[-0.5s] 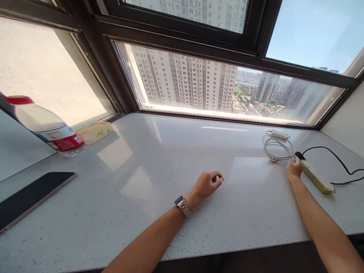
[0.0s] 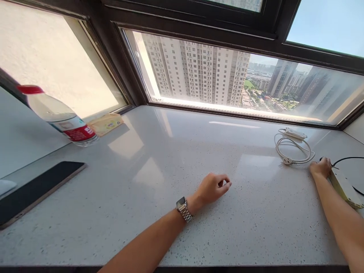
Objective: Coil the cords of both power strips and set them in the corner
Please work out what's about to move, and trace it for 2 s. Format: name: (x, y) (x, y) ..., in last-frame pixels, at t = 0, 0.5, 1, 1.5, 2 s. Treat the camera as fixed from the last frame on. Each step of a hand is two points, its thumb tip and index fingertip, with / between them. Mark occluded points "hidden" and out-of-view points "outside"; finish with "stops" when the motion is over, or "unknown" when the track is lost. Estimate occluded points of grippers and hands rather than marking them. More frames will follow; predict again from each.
yellow and white power strip with black cord: (345, 188) (343, 182) (354, 192) (347, 199) (344, 200)
left hand: (230, 183)/(229, 188) (232, 191)/(231, 195) (235, 190)/(233, 193) outside outside
right hand: (314, 161)/(317, 156) (315, 160)/(322, 156) (317, 164)/(320, 163) (284, 158)/(287, 151) (270, 159)/(274, 155)

